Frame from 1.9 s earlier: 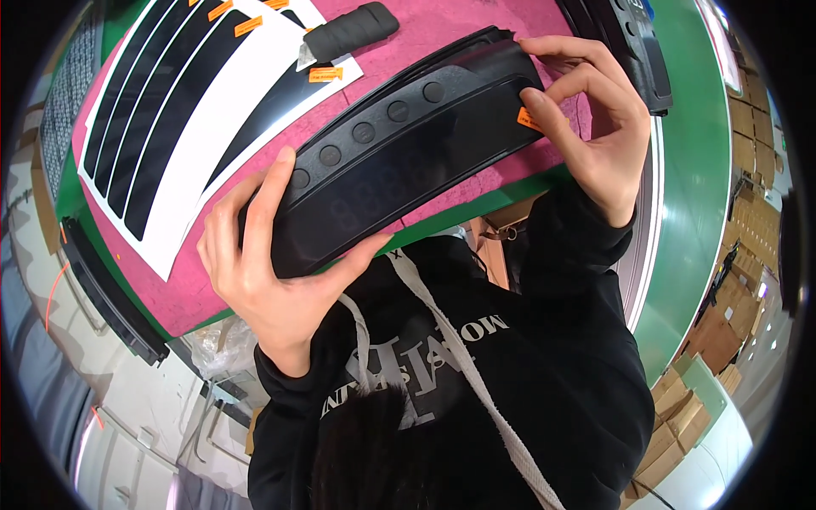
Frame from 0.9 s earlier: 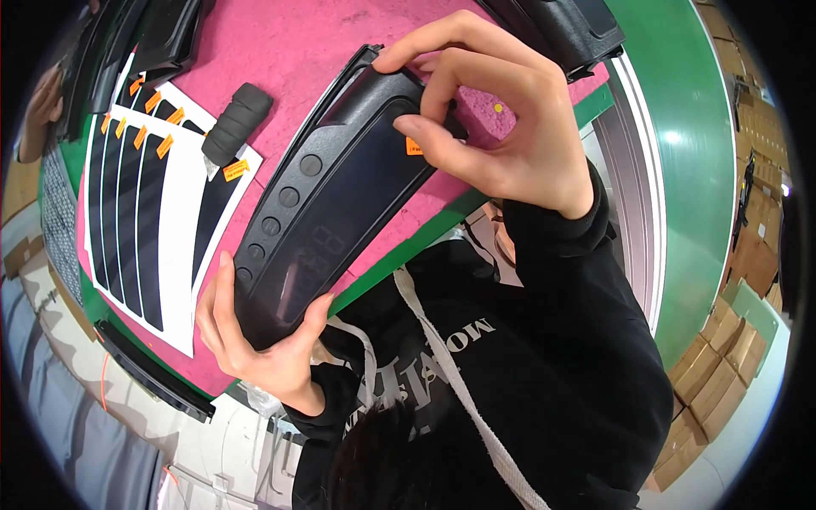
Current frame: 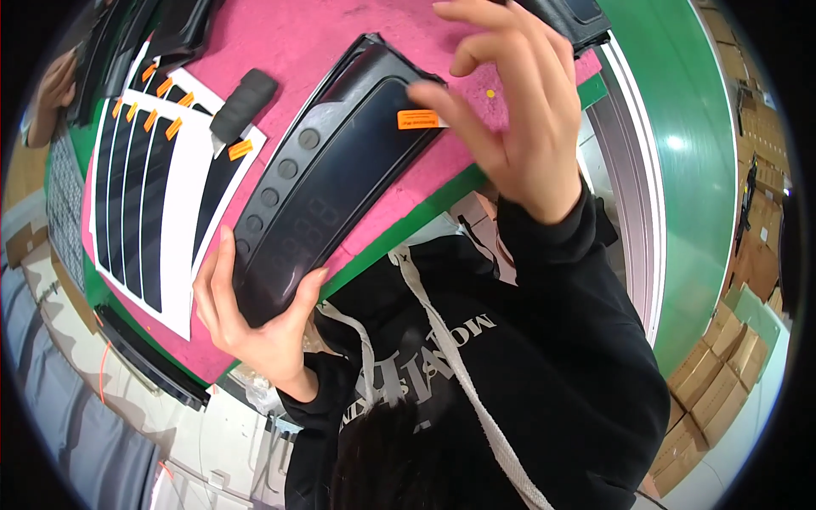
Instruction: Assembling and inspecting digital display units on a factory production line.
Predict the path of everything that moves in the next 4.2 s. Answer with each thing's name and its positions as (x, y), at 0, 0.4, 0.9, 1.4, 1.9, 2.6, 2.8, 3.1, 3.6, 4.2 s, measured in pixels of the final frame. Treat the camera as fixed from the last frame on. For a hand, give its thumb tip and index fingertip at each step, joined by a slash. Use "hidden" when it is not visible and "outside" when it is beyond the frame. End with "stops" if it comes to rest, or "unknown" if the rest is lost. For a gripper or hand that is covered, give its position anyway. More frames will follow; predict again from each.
black display console with dark film and orange tab: (329, 185) (332, 173) (325, 187) (330, 170) (323, 173) (318, 175) (317, 174) (319, 172) (311, 189) hidden
left hand: (323, 267)/(227, 230) (309, 256)/(232, 213) (311, 247)/(233, 208) (304, 249)/(229, 215) (312, 249)/(231, 221) (312, 245)/(232, 221) (312, 243)/(233, 221) (314, 243)/(233, 222) (299, 268)/(217, 236) (167, 289)/(156, 269)
right hand: (416, 101)/(439, 63) (325, 348)/(268, 297) (373, 224)/(376, 122) (331, 312)/(295, 249) (382, 191)/(378, 104) (399, 165)/(408, 82) (414, 162)/(417, 83) (416, 164)/(412, 96) (422, 144)/(422, 56) (375, 89)/(372, 63)

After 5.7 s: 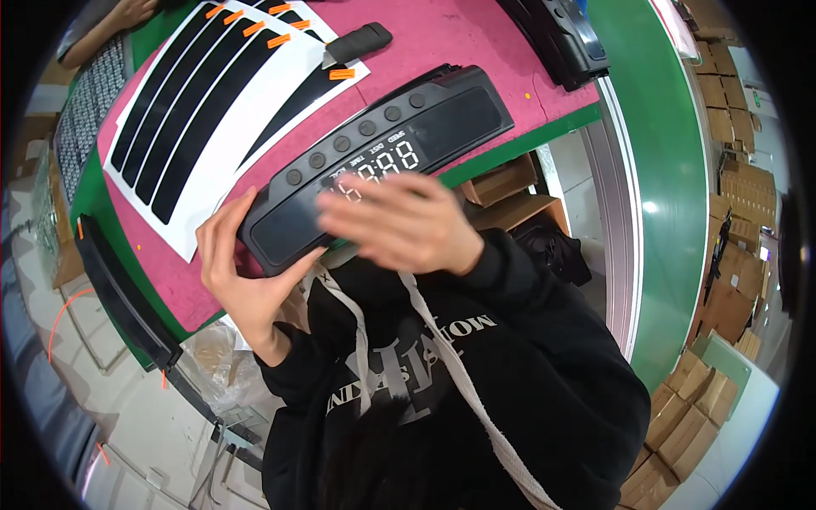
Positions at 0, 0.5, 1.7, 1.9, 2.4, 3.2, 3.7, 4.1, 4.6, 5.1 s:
black display console with six buttons: (370, 166) (380, 162) (382, 174) (380, 174) (369, 171) (360, 169) (357, 173) (401, 84) (337, 158) (332, 173)
display overlay sticker printed 88:88: (374, 166) (363, 177) (368, 191) (366, 189) (346, 190) (330, 188) (362, 171) (406, 27) (341, 131) (345, 151)
left hand: (310, 245)/(256, 193) (305, 260)/(236, 198) (315, 269)/(231, 201) (314, 269)/(231, 201) (298, 272)/(216, 202) (285, 265)/(202, 205) (281, 241)/(215, 181) (335, 281)/(93, 228) (282, 248)/(222, 186) (273, 257)/(219, 197)
right hand: (362, 245)/(332, 209) (477, 136)/(478, 79) (431, 189)/(421, 165) (433, 190)/(424, 173) (417, 189)/(412, 175) (413, 185)/(412, 176) (406, 146)/(388, 89) (365, 122)/(337, 50) (373, 217)/(359, 189) (440, 155)/(377, 85)

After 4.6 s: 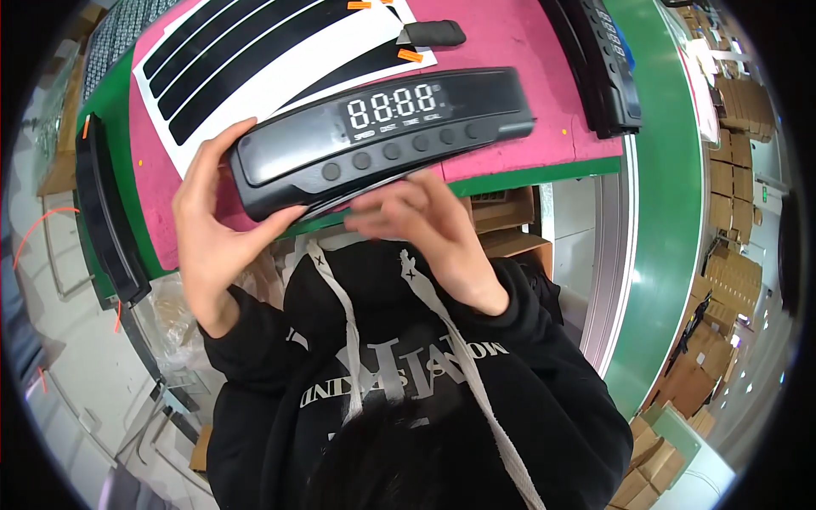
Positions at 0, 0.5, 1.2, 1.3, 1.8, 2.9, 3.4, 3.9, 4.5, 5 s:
black display console with six buttons: (383, 134) (375, 146) (385, 150) (389, 147) (379, 150) (381, 144) stops
display overlay sticker printed 88:88: (395, 110) (394, 130) (394, 133) (397, 129) (403, 136) (405, 120) (410, 121) (403, 121) stops
left hand: (297, 208)/(258, 124) (284, 216)/(251, 135) (337, 209)/(296, 122) (351, 202)/(312, 116) (352, 207)/(318, 124) (361, 194)/(325, 122) stops
right hand: (402, 200)/(391, 171) (476, 163)/(443, 79) (476, 162)/(430, 80) (462, 165)/(423, 77) (390, 166)/(385, 116) (387, 152)/(370, 95) (387, 163)/(371, 110) (389, 152)/(402, 114) (383, 148)/(402, 105) (386, 149)/(411, 117)

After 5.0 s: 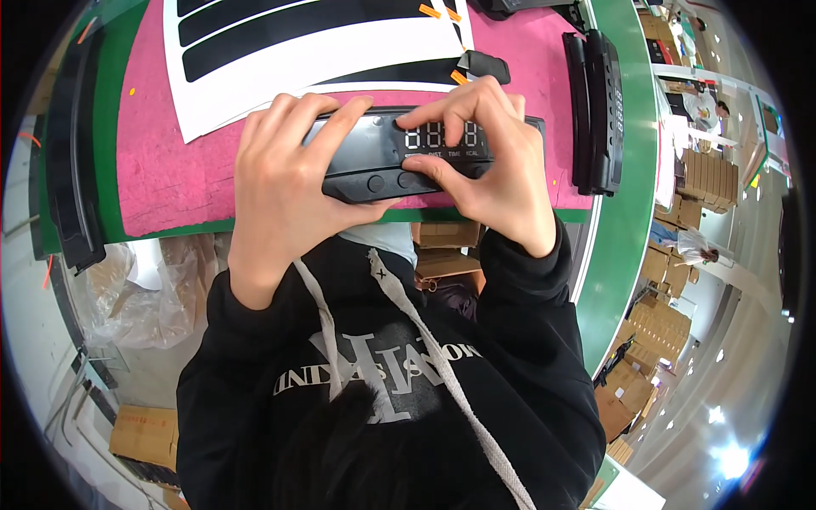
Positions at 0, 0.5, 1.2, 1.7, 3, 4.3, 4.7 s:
small blade with black taped handle: (486, 66) (486, 66) (486, 66) (487, 72) (436, 80) (440, 91) (435, 84)
right hand: (414, 158)/(462, 139) (411, 157)/(461, 129) (411, 170)/(417, 116) (477, 67)/(480, 43) (402, 98)/(408, 86) (408, 111)/(416, 85) (401, 106)/(410, 82)

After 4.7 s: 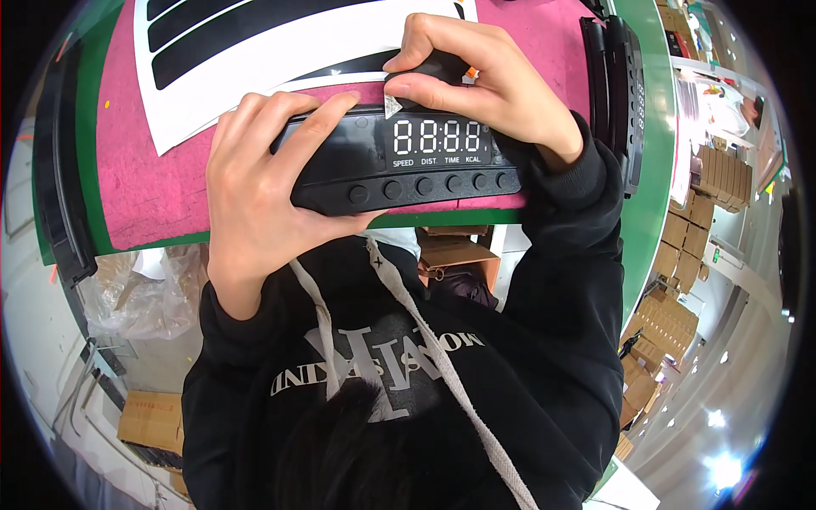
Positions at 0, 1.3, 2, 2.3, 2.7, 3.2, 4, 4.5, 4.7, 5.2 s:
black display console with six buttons: hidden (408, 155) (418, 153) (421, 156) (423, 154) (425, 154) (420, 162) (420, 162) (420, 162) (426, 153)
small blade with black taped handle: (431, 73) (423, 63) (441, 22) outside stops
display overlay sticker printed 88:88: hidden (437, 140) (430, 138) (431, 145) (433, 144) (450, 143) (452, 203) (449, 191) (484, 147) (445, 150)
right hand: (392, 100)/(402, 71) (391, 98)/(388, 77) (423, 44)/(421, 16) (403, 131)/(398, 114) (396, 129)/(399, 118) (425, 128)/(421, 114) (454, 187)/(443, 117) (512, 174)/(512, 149) (533, 151)/(538, 135) (499, 147)/(507, 138)

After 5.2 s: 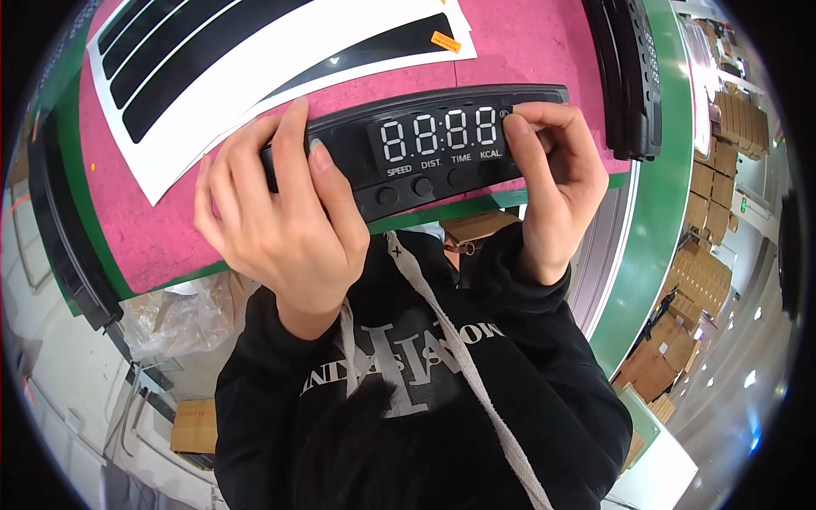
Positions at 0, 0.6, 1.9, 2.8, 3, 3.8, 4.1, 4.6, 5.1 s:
black display console with six buttons: (414, 150) (417, 150) (421, 151) (424, 150) (426, 144) (430, 140) (429, 139) (440, 136) (432, 134)
display overlay sticker printed 88:88: (441, 138) (433, 141) (421, 150) (420, 145) (417, 141) (397, 141) (402, 137) (393, 132) (410, 123)
left hand: (314, 147)/(301, 104) (308, 148)/(297, 114) (322, 147)/(288, 126) (350, 136)/(293, 128) (343, 134)/(292, 130) (321, 127)/(278, 129) (317, 126)/(278, 128) (322, 116)/(286, 124) (322, 118)/(292, 121)
right hand: (500, 126)/(508, 115) (492, 129)/(500, 121) (493, 134)/(497, 121) (487, 133)/(493, 122) (484, 131)/(491, 121) (459, 122)/(479, 128) (472, 122)/(502, 109) (396, 200)/(426, 125) (371, 204)/(350, 151)

